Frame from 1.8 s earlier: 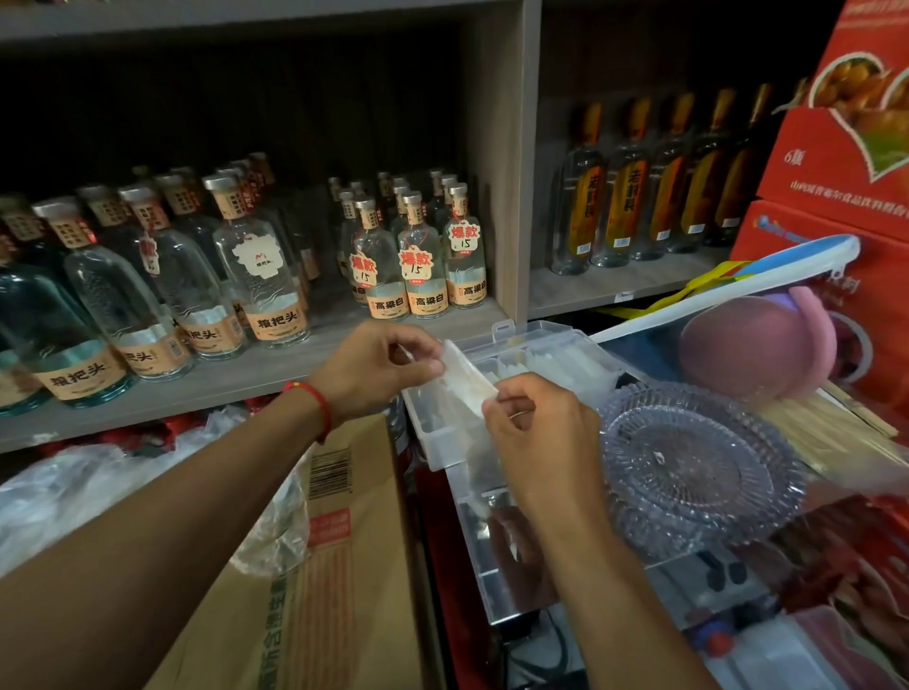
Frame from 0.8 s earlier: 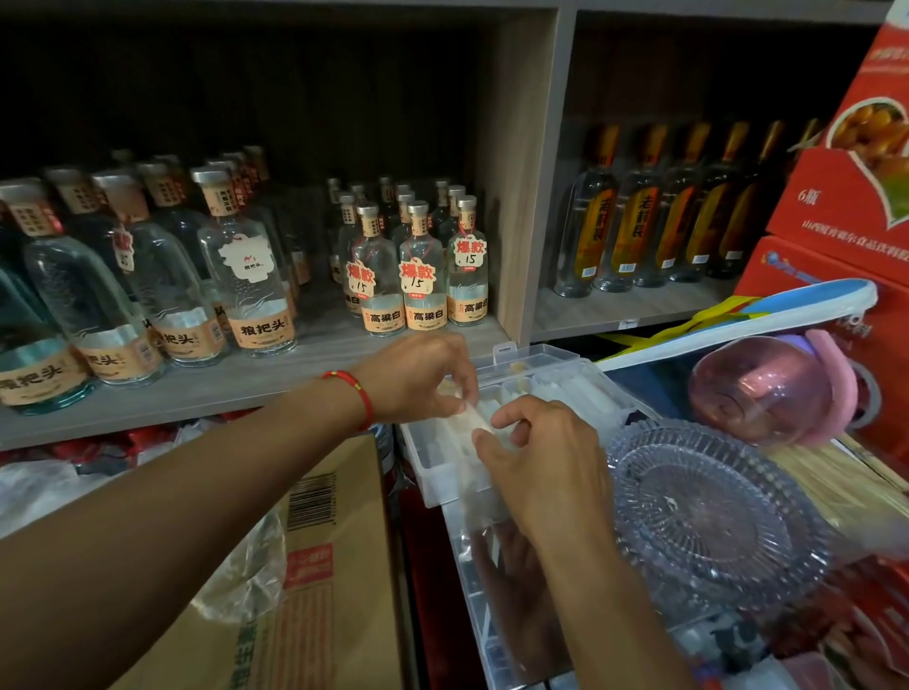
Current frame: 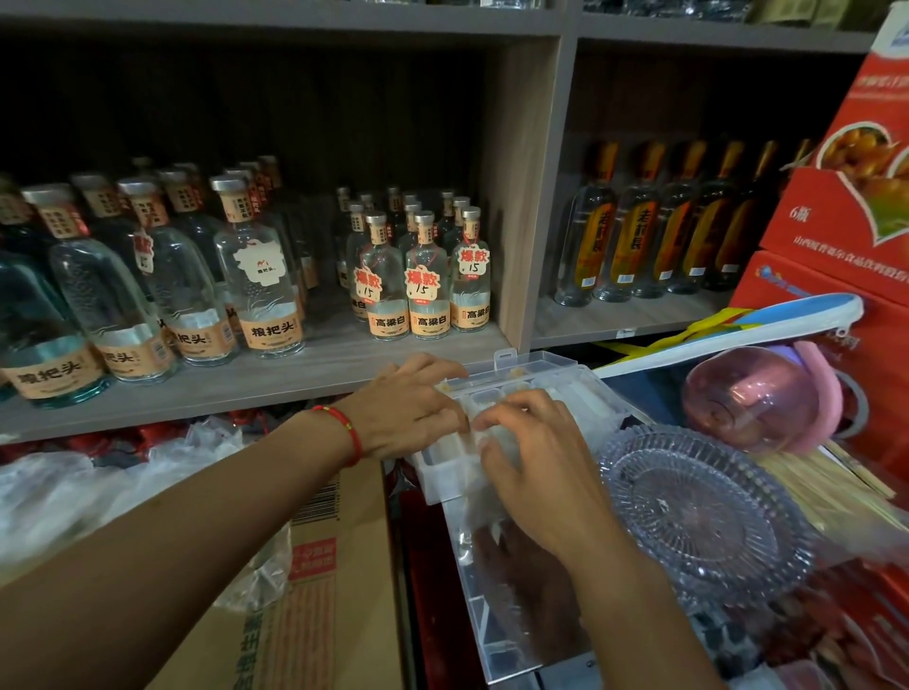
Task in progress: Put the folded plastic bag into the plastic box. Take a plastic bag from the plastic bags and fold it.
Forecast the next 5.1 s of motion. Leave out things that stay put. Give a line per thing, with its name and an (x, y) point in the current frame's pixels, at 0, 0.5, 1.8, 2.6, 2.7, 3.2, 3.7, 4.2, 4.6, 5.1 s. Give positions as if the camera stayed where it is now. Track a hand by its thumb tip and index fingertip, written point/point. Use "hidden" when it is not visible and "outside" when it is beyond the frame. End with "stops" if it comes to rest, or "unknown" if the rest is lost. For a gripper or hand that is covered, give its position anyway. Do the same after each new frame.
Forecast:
translucent plastic bag with handles: (261, 572) (261, 572) (177, 555) (99, 689) (105, 656) (171, 608) (84, 667) outside outside outside
left hand: (461, 411)/(466, 434) (449, 412)/(460, 421) (172, 604)/(187, 522) (105, 586)/(150, 580) (78, 575)/(119, 568) (136, 640)/(119, 504) (177, 573)/(182, 563) (65, 593)/(82, 591) (99, 633)/(156, 537) (48, 555)/(47, 536)
right hand: (485, 437)/(474, 421) (484, 441)/(469, 429) (258, 571)/(256, 557) (252, 543)/(236, 543) (273, 511)/(255, 520) (300, 474)/(287, 483) (152, 613)/(196, 518) (244, 561)/(258, 552) (198, 589)/(203, 590) (220, 568)/(242, 549)

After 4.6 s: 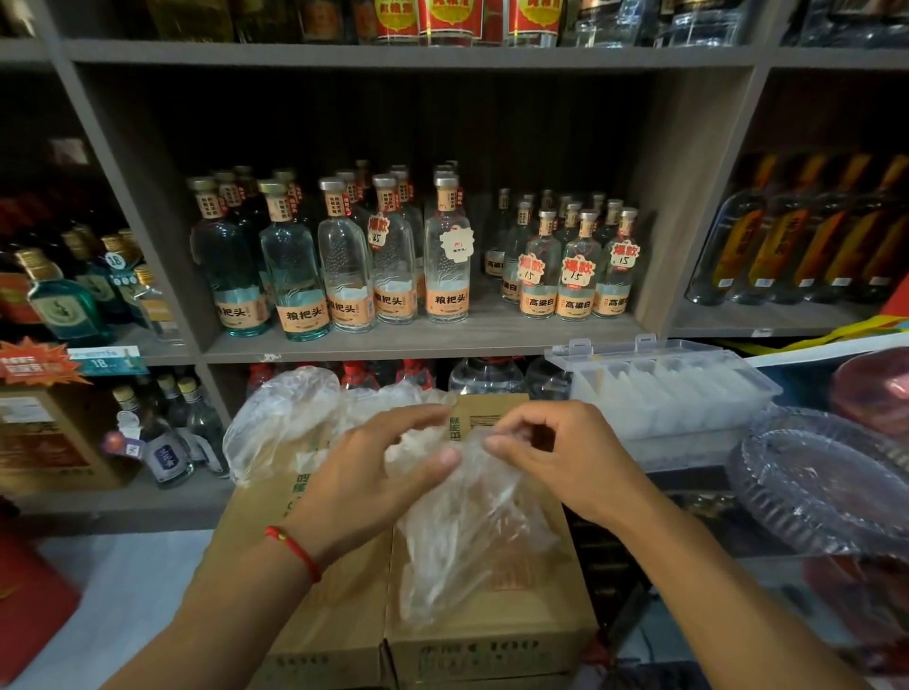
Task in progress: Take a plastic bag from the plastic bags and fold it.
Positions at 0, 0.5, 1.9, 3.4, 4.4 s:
translucent plastic bag with handles: (462, 519) (415, 487) (409, 491) (434, 487) (405, 475)
left hand: (458, 446)/(452, 410) (384, 412)/(383, 400) (330, 448)/(326, 473) (318, 464)/(328, 465) (321, 381)/(338, 395)
right hand: (485, 445)/(489, 445) (500, 433)/(485, 437) (505, 449)/(501, 426) (592, 466)/(568, 452) (600, 380)/(594, 383)

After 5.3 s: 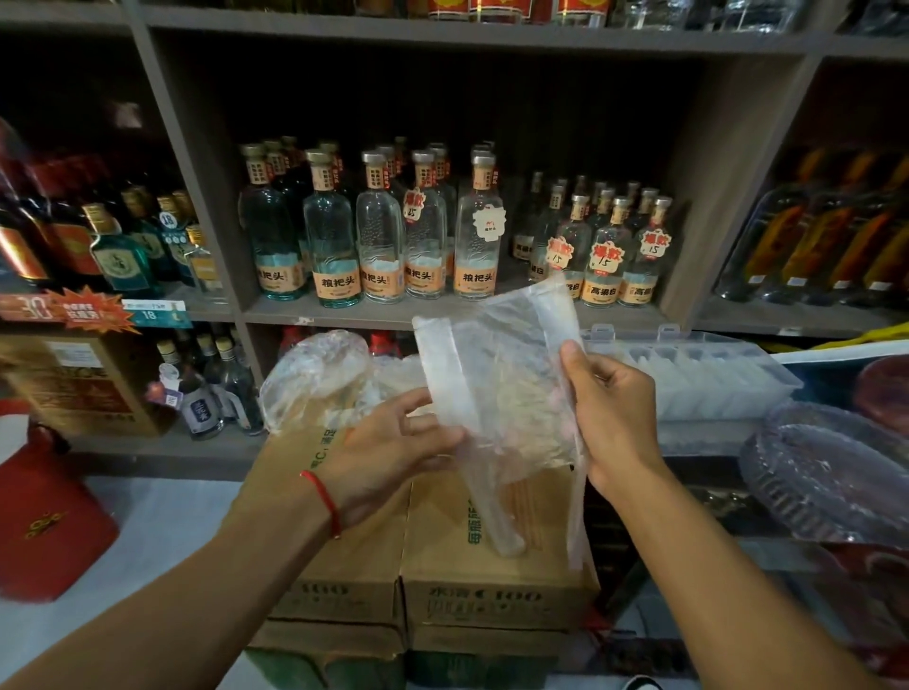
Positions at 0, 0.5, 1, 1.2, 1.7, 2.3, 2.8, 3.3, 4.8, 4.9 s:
translucent plastic bag with handles: (504, 396) (488, 428) (487, 433) (486, 422) (485, 442) (482, 462) (470, 461) (478, 462) (470, 443) (466, 444)
left hand: (462, 432)/(463, 400) (420, 413)/(395, 366) (413, 411)/(420, 389) (416, 410)/(419, 380) (407, 396)/(409, 404) (412, 395)/(426, 429) (397, 371)/(402, 413) (390, 356)/(414, 392) (416, 417)/(417, 418) (416, 416)/(415, 419)
right hand: (565, 341)/(553, 381) (548, 401)/(553, 367) (556, 413)/(549, 395) (547, 423)/(542, 393) (549, 404)/(546, 385) (520, 384)/(527, 406) (542, 372)/(557, 423) (540, 366)/(538, 402) (525, 423)/(524, 417) (533, 425)/(532, 420)

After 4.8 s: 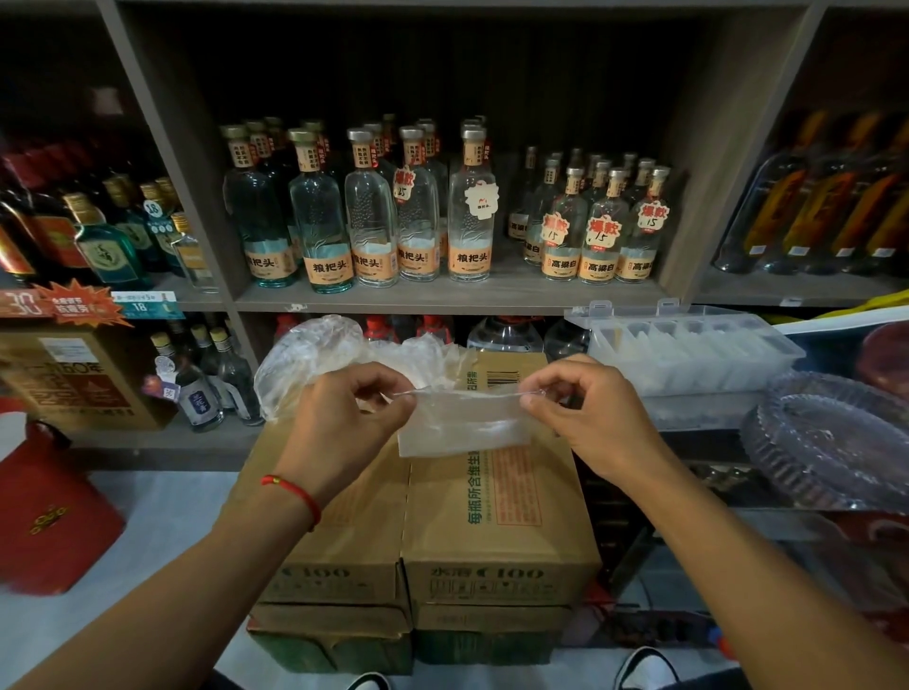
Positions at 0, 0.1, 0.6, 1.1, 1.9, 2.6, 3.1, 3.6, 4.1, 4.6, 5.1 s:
translucent plastic bag with handles: (466, 423) (462, 424) (467, 451) (483, 461) (514, 449) (511, 430) (505, 417) (496, 414) (506, 437) (513, 411) (502, 408)
left hand: (410, 398)/(411, 398) (411, 397)/(409, 400) (445, 416)/(441, 421) (465, 424)/(459, 420) (459, 412)/(461, 415) (477, 415)/(476, 403) (480, 434)/(477, 437) (465, 419)/(459, 425) (460, 411)/(480, 397) (477, 414)/(491, 417) (459, 374)/(468, 409)
right hand: (521, 400)/(520, 394) (530, 402)/(529, 397) (456, 429)/(458, 409) (465, 426)/(464, 418) (507, 391)/(509, 385) (496, 402)/(499, 388) (489, 423)/(496, 399) (514, 413)/(506, 392) (508, 376)/(481, 387) (490, 413)/(503, 373) (472, 404)/(491, 363)

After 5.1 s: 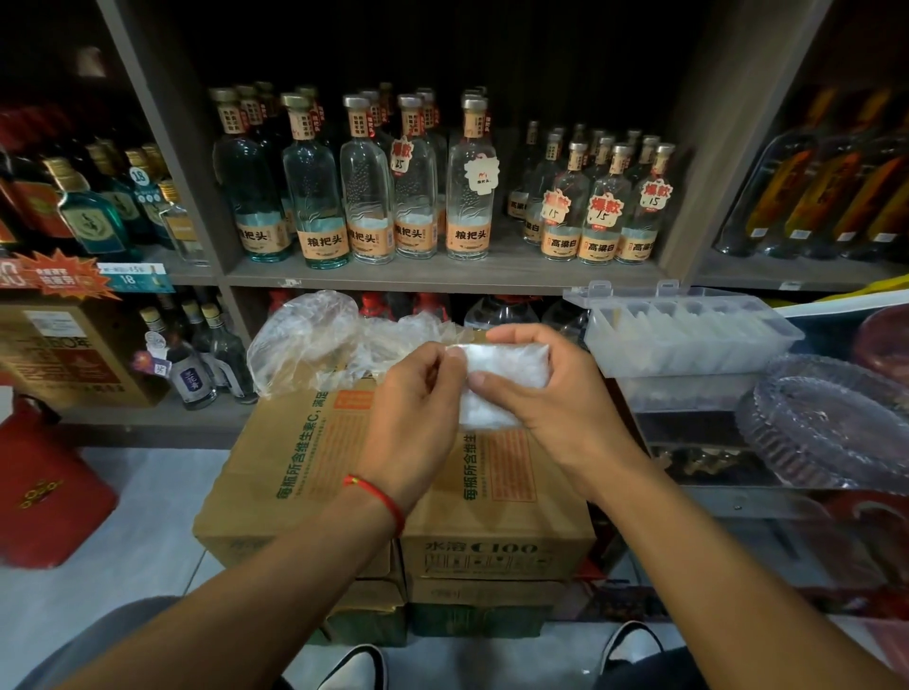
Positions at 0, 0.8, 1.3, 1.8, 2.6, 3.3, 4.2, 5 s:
translucent plastic bag with handles: (500, 383) (492, 360) (493, 357) (486, 350) (500, 363) (504, 360) (524, 385) (519, 359)
left hand: (457, 348)/(466, 384) (461, 318)/(469, 352) (463, 322)/(474, 350) (439, 311)/(449, 340) (464, 320)/(474, 348) (464, 349)/(474, 373) (499, 365)/(527, 381) (531, 389)/(538, 404)
right hand: (470, 378)/(489, 338) (508, 313)/(499, 358) (487, 316)/(508, 367) (543, 292)/(515, 332) (474, 332)/(480, 326) (512, 320)/(501, 320) (520, 348)/(505, 319) (502, 340)/(508, 348)

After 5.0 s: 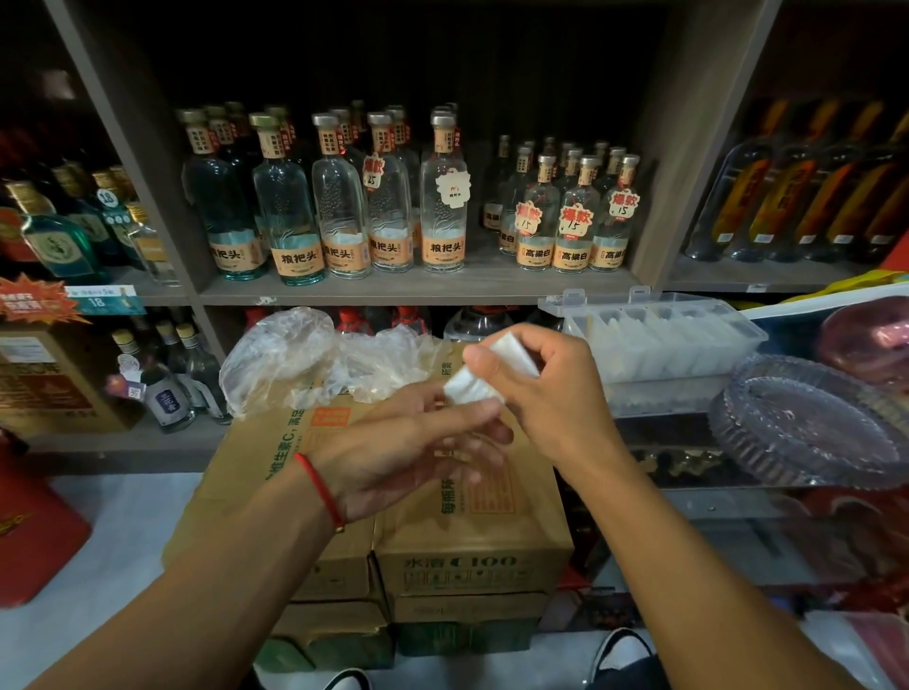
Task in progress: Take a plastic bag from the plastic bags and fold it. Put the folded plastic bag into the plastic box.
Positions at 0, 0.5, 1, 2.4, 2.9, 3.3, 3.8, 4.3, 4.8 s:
translucent plastic bag with handles: (487, 371) (471, 368) (476, 366) (628, 327) (645, 304) (626, 319) (615, 326) (613, 335) hidden
left hand: (499, 401)/(509, 414) (440, 344)/(446, 389) (452, 340)/(454, 388) (587, 318)/(590, 334) (616, 283)/(629, 269) (612, 301)/(622, 305) (601, 306)/(620, 307) (612, 310)/(612, 322) (467, 333)/(475, 323)
right hand: (470, 352)/(477, 360) (469, 331)/(475, 386) (496, 323)/(468, 370) (639, 352)/(658, 314) (663, 314)/(659, 318) (632, 315)/(644, 310) (647, 327)/(636, 315) (629, 339)/(620, 334) (547, 313)/(538, 310)

